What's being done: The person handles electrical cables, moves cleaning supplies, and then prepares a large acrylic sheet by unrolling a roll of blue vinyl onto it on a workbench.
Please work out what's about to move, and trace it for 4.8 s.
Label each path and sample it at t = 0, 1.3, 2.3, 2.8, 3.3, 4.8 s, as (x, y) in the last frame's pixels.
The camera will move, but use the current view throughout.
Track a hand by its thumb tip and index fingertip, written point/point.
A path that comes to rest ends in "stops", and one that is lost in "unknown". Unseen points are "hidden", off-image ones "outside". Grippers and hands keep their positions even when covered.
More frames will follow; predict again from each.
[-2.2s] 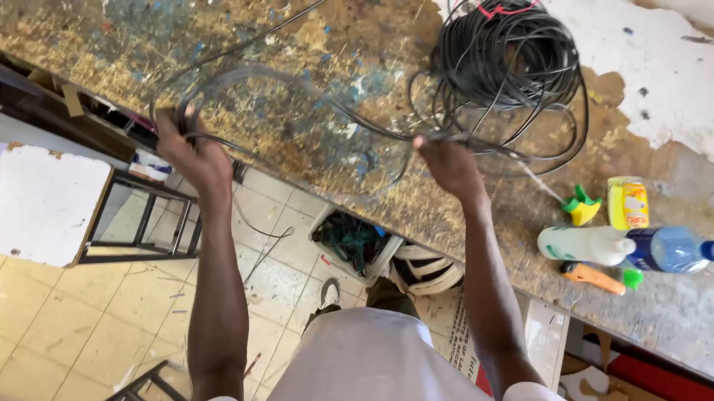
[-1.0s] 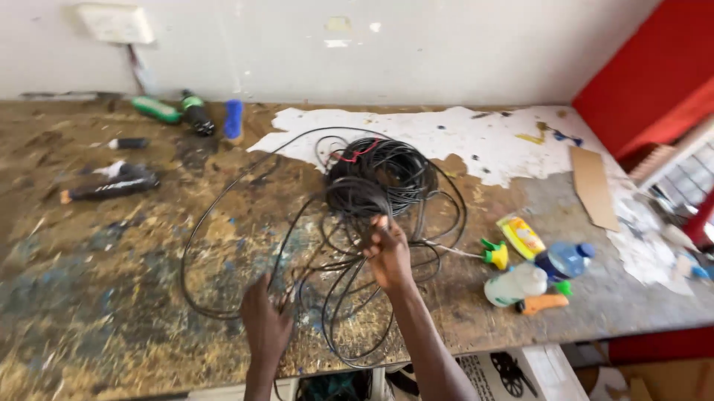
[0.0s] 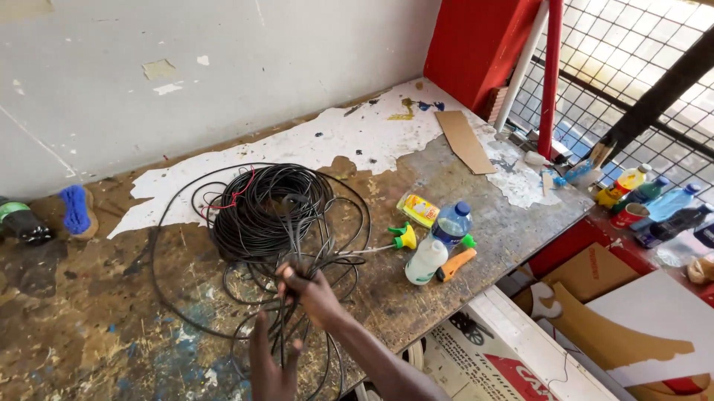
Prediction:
coil of black cable with red tie: (271, 214) (245, 226) (266, 217) (272, 209) (273, 211) (271, 267)
left hand: (297, 344)/(260, 311) (215, 273)/(207, 247) (300, 346)/(291, 318) (255, 299)/(249, 296) (248, 271)/(225, 271) (238, 274)/(240, 274)
right hand: (288, 271)/(279, 274) (243, 325)/(242, 328) (291, 199)/(298, 201) (285, 193)/(287, 198) (254, 231)/(273, 202) (256, 265)/(262, 259)

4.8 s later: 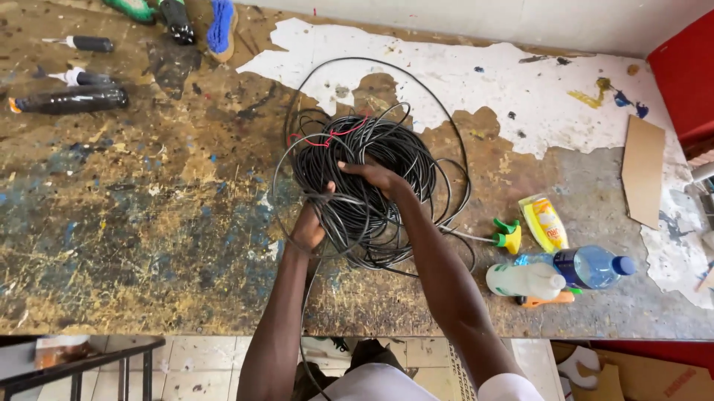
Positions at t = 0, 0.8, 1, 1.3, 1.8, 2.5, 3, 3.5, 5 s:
coil of black cable with red tie: (364, 178) (207, 257) (168, 300) (185, 340) (216, 308) (220, 277) (218, 293) (207, 310) outside
yellow and green spray trigger head: (508, 236) (508, 236) (508, 236) (508, 236) (508, 236) (508, 236) (477, 214) (424, 213) (424, 213)
left hand: (342, 172)/(338, 170) (259, 267)/(272, 224) (217, 277)/(236, 215) (168, 340)/(176, 263) (218, 316)/(210, 284) (219, 290)/(220, 236) (211, 301)/(215, 251) (179, 350)/(189, 282) outside
right hand: (349, 166)/(353, 162) (181, 277)/(205, 236) (146, 336)/(145, 281) (157, 295)/(155, 291) (169, 315)/(200, 267) (368, 267)/(354, 258) (439, 236)/(446, 211) (381, 253)/(371, 235) outside

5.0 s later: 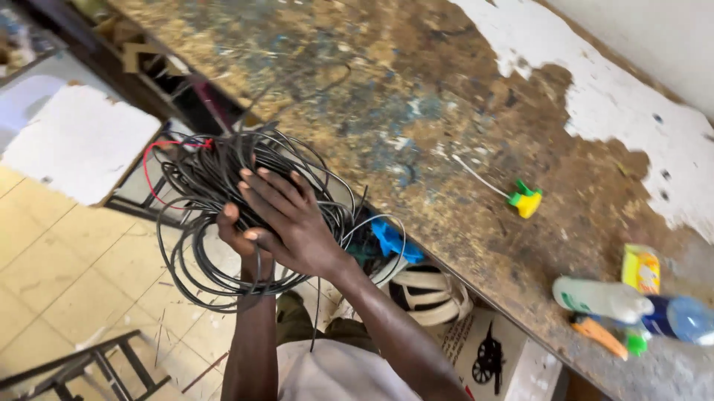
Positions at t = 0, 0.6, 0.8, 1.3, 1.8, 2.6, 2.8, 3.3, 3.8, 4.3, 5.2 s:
coil of black cable with red tie: (245, 184) (29, 255) outside outside outside (269, 328) (296, 345) (365, 266) (382, 263) stops
yellow and green spray trigger head: (525, 200) (525, 200) (525, 200) (525, 200) (525, 200) (525, 200) (525, 200) (525, 200) (525, 200) (525, 200) (556, 202)
left hand: (240, 204)/(252, 174) outside outside outside outside (158, 316)/(195, 303) (226, 378)/(242, 336) (332, 281)/(322, 259) (321, 303)/(324, 290) (302, 324)/(311, 313) (531, 224)/(548, 199)
right hand: (242, 236)/(238, 188) outside outside outside outside (230, 392)/(268, 341) (278, 398)/(307, 350) (361, 300)/(371, 268) (318, 317)/(321, 301) (338, 320)/(343, 308) (581, 293)/(632, 312)

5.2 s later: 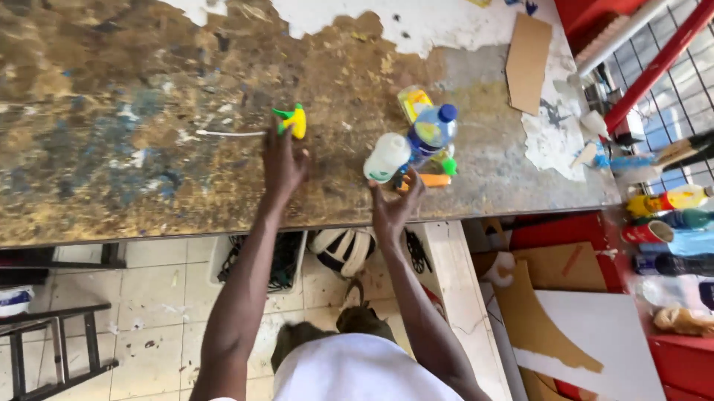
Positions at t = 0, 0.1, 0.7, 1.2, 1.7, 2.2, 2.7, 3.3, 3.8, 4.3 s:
yellow and green spray trigger head: (293, 121) (296, 122) (349, 132) (400, 155) (418, 155) (421, 156) (436, 118) (493, 94) (486, 106) (479, 122)
white plastic spray bottle: (386, 159) (386, 160) (467, 184) (511, 121) stops
clear water bottle with blue cap: (431, 133) (431, 133) (431, 133) (431, 133) (436, 130) (437, 126) (458, 83) (522, 64) (538, 63) (538, 63)
yellow dish soap bottle: (415, 105) (415, 105) (415, 105) (415, 105) (415, 105) (422, 110) (465, 51) (488, 45) stops
orange utility knife: (428, 180) (428, 180) (428, 180) (428, 180) (463, 181) (491, 164) (491, 164) (486, 156) stops
left hand: (304, 151)/(292, 122) (301, 148)/(291, 118) (349, 149)/(336, 120) (408, 170)/(378, 146) (433, 170)/(386, 145) (429, 166)/(394, 138) (444, 129)/(413, 104) (491, 111)/(474, 80) (458, 123)/(473, 88) (450, 133)/(471, 114)
right hand: (369, 180)/(409, 166) (364, 175)/(407, 161) (438, 182)/(482, 182) (437, 174)/(455, 163) (460, 189)/(468, 174) (432, 159)/(435, 131) (463, 82)/(474, 56) (501, 164)/(507, 158) (486, 163)/(494, 155) (486, 166)/(494, 156)

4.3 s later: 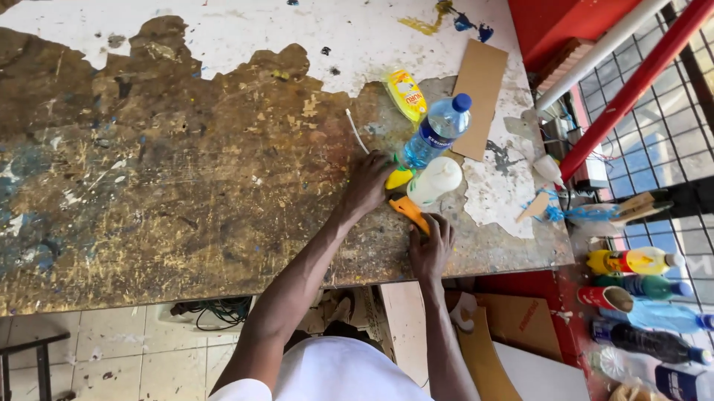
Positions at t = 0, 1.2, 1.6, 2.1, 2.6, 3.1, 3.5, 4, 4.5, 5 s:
yellow and green spray trigger head: (398, 178) (357, 130) (417, 133) (437, 115) (463, 142) (417, 135) (404, 148) (390, 150) (393, 151) (432, 170)
white plastic spray bottle: (434, 180) (434, 180) (434, 180) (432, 181) (435, 175) (422, 184) (404, 225) (387, 226) (394, 210) (415, 201)
left hand: (381, 182)/(400, 163) (356, 151)/(346, 117) (399, 155)/(394, 117) (411, 142)/(406, 99) (436, 159)/(440, 119) (418, 158)/(416, 127) (408, 169)/(413, 144) (391, 168)/(384, 118) (391, 183)/(367, 125) (365, 170)/(364, 148)
right hand: (412, 224)/(420, 214) (436, 205)/(451, 194) (444, 212)/(460, 203) (423, 188)/(460, 168) (411, 184)/(448, 159) (400, 195)/(439, 166) (406, 208)/(394, 195) (388, 219)/(385, 196) (380, 217)/(400, 182) (406, 207)/(436, 171)

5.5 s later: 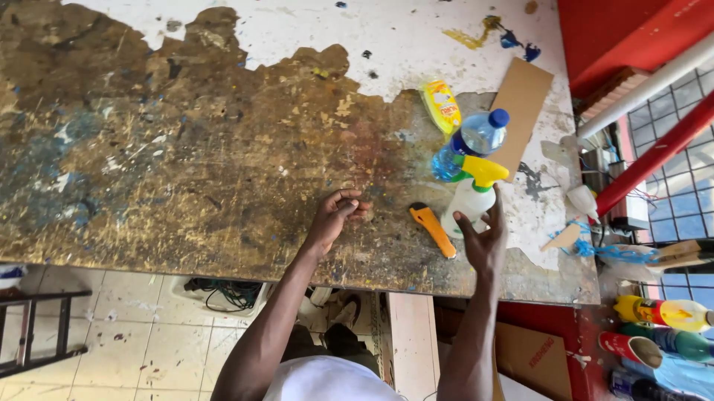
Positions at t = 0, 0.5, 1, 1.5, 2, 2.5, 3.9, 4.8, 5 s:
yellow and green spray trigger head: (483, 172) (411, 179) (314, 231) hidden hidden hidden hidden hidden hidden
white plastic spray bottle: (467, 207) (444, 202) (352, 270) hidden hidden hidden hidden hidden hidden
left hand: (355, 201)/(360, 191) (311, 217)/(314, 205) (101, 289)/(152, 262) outside outside outside outside outside outside
right hand: (452, 214)/(496, 186) (449, 195)/(460, 180) (115, 310)/(105, 282) outside outside outside outside outside outside

